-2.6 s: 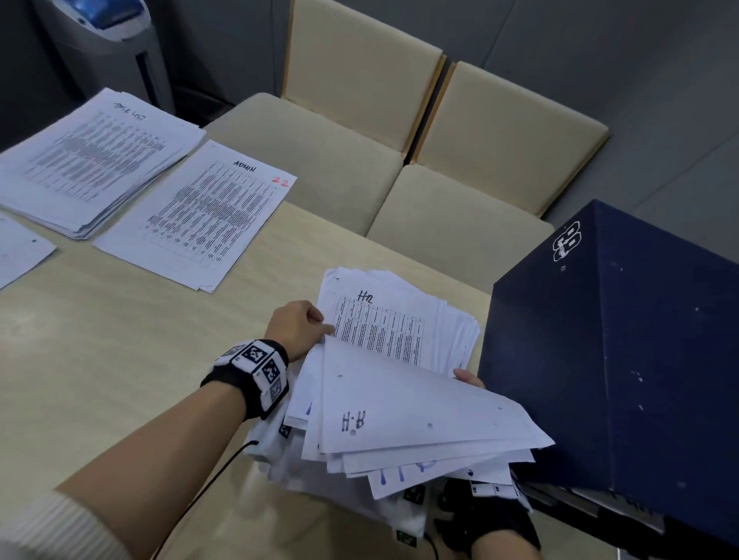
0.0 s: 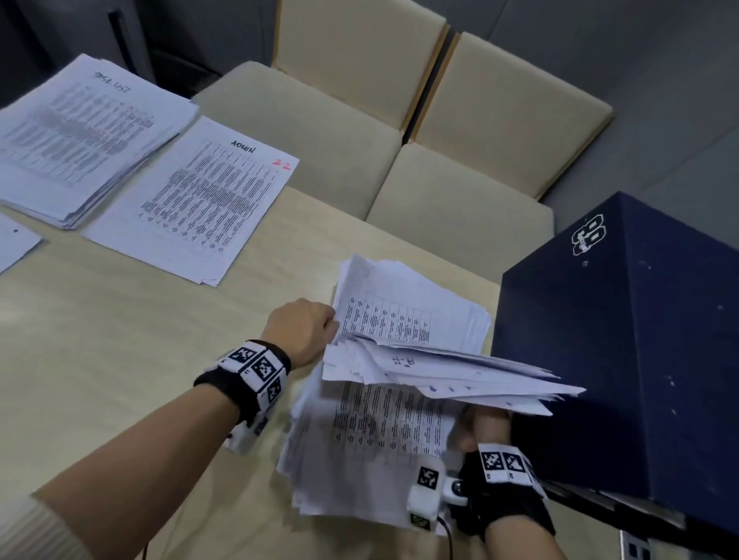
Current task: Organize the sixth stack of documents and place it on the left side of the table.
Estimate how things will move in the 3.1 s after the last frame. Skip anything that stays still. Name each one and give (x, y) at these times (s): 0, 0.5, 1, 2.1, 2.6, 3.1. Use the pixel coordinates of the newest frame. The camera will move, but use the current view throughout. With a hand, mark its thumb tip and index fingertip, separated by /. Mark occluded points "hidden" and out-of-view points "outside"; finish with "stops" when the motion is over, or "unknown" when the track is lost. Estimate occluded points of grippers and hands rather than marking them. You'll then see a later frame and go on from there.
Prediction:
stack of papers marked HR: (404, 387) (387, 370) (390, 368) (398, 374) (390, 391) (390, 384)
left hand: (334, 315)/(317, 330) (336, 304)/(333, 314) (334, 307)/(312, 300) (342, 247)/(377, 302) (341, 311)/(322, 317) (339, 299)/(322, 317)

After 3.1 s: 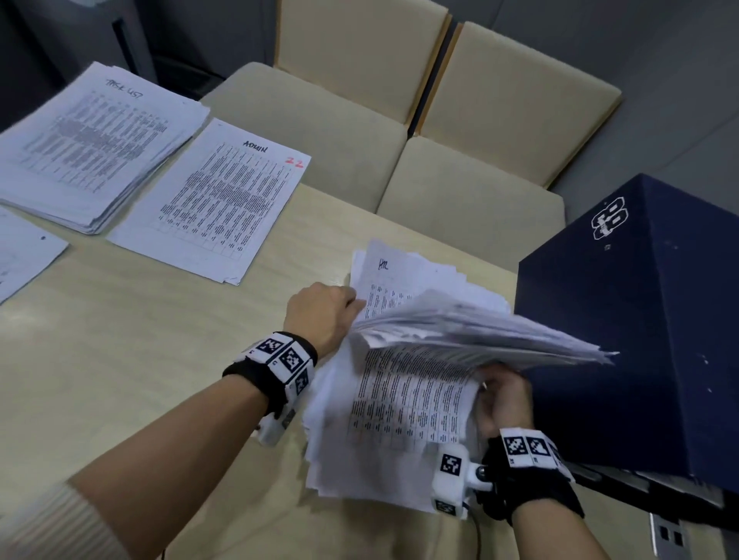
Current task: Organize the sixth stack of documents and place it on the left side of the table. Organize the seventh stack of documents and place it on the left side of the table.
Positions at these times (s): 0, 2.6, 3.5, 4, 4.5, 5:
stack of papers marked HR: (416, 375) (448, 403) (504, 282) (485, 296) (468, 252) (143, 351)
left hand: (361, 293)/(345, 311) (338, 315)/(373, 308) (479, 237)/(454, 177) (456, 206)/(432, 198) (341, 260)/(342, 253) outside
right hand: (477, 376)/(481, 369) (487, 367)/(496, 368) (576, 306)/(623, 277) (539, 320)/(559, 308) (475, 283)/(491, 256) (271, 352)/(280, 356)

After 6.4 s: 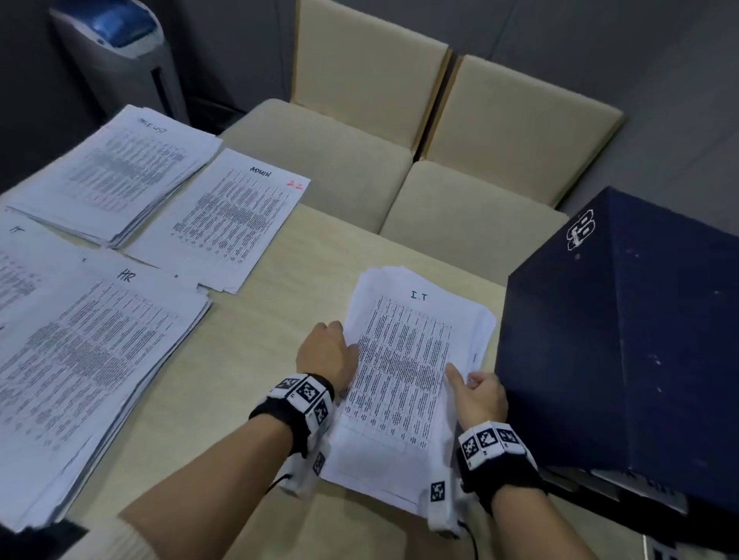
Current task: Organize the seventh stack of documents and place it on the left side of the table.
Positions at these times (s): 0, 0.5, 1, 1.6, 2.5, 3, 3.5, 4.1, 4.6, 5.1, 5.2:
printed sheet marked I.T: (398, 375) (389, 378) (406, 373) (417, 363) (7, 350) outside outside outside stops
stack of papers marked ADMIN: hidden hidden (360, 367) (360, 367) (360, 367) (360, 367) (360, 367) (384, 384) stops
left hand: (353, 339)/(339, 337) (329, 335)/(314, 338) (334, 325)/(312, 325) (355, 339)/(347, 307) outside outside outside (332, 333)/(321, 321) (319, 329)/(312, 337) (313, 334)/(325, 332) (309, 343)/(333, 339)
right hand: (448, 365)/(466, 375) (450, 373)/(463, 376) (463, 375)/(459, 355) (483, 359)/(474, 349) (357, 377)/(354, 379) unknown

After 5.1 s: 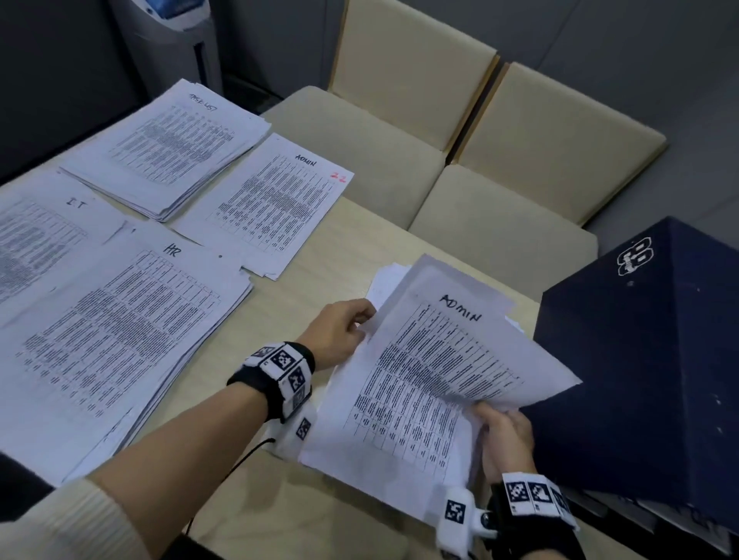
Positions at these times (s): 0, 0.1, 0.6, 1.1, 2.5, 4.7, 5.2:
left hand: (355, 330)/(369, 329) (351, 338)/(377, 337) (349, 335)/(341, 336) (355, 327)/(366, 327) (347, 336)/(327, 334) (336, 354)/(365, 349) (349, 336)/(334, 347)
right hand: (469, 411)/(472, 401) (466, 406)/(471, 395) (470, 407)/(478, 402) (473, 395)/(476, 385) (475, 399)/(489, 387) unknown

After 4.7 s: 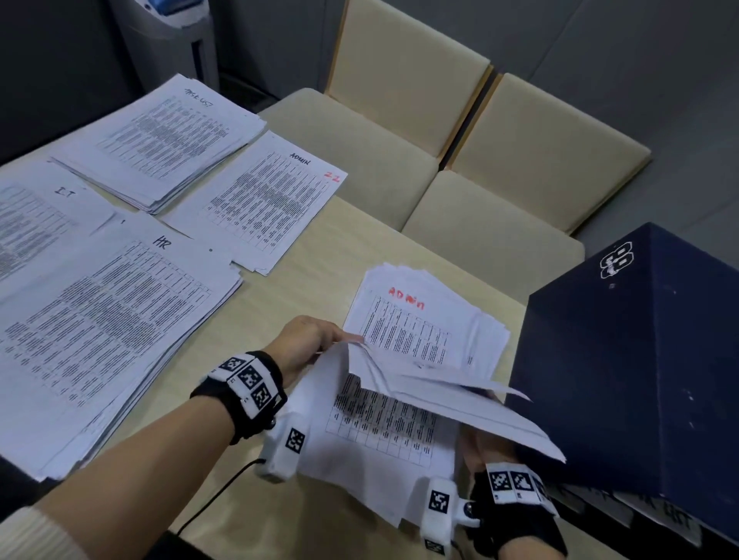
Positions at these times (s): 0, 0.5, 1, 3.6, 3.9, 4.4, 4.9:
left hand: (324, 349)/(353, 344) (337, 332)/(323, 342) (339, 333)/(357, 332) unknown

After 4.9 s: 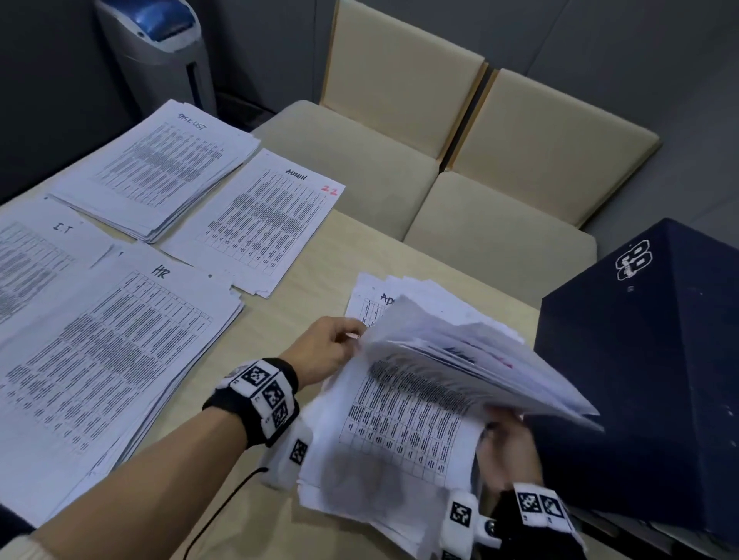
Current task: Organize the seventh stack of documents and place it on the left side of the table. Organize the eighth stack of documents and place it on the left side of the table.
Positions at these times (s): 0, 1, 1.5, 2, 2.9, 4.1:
stack of papers marked ADMIN: (421, 404) (418, 424) (447, 291) (432, 313) (251, 202) (268, 218)
printed sheet with small IT label: hidden (364, 450) (364, 450) (364, 450) (364, 450) (455, 448)
left hand: (348, 352)/(369, 347) (352, 384)/(378, 378) (404, 268)/(410, 255) (401, 271)/(389, 253) (213, 202)/(213, 192) (351, 366)/(337, 371)
right hand: (474, 407)/(476, 403) (479, 425)/(480, 424) (514, 323)/(516, 319) (468, 330)/(482, 321) (368, 273)/(375, 271) (492, 425)/(486, 424)

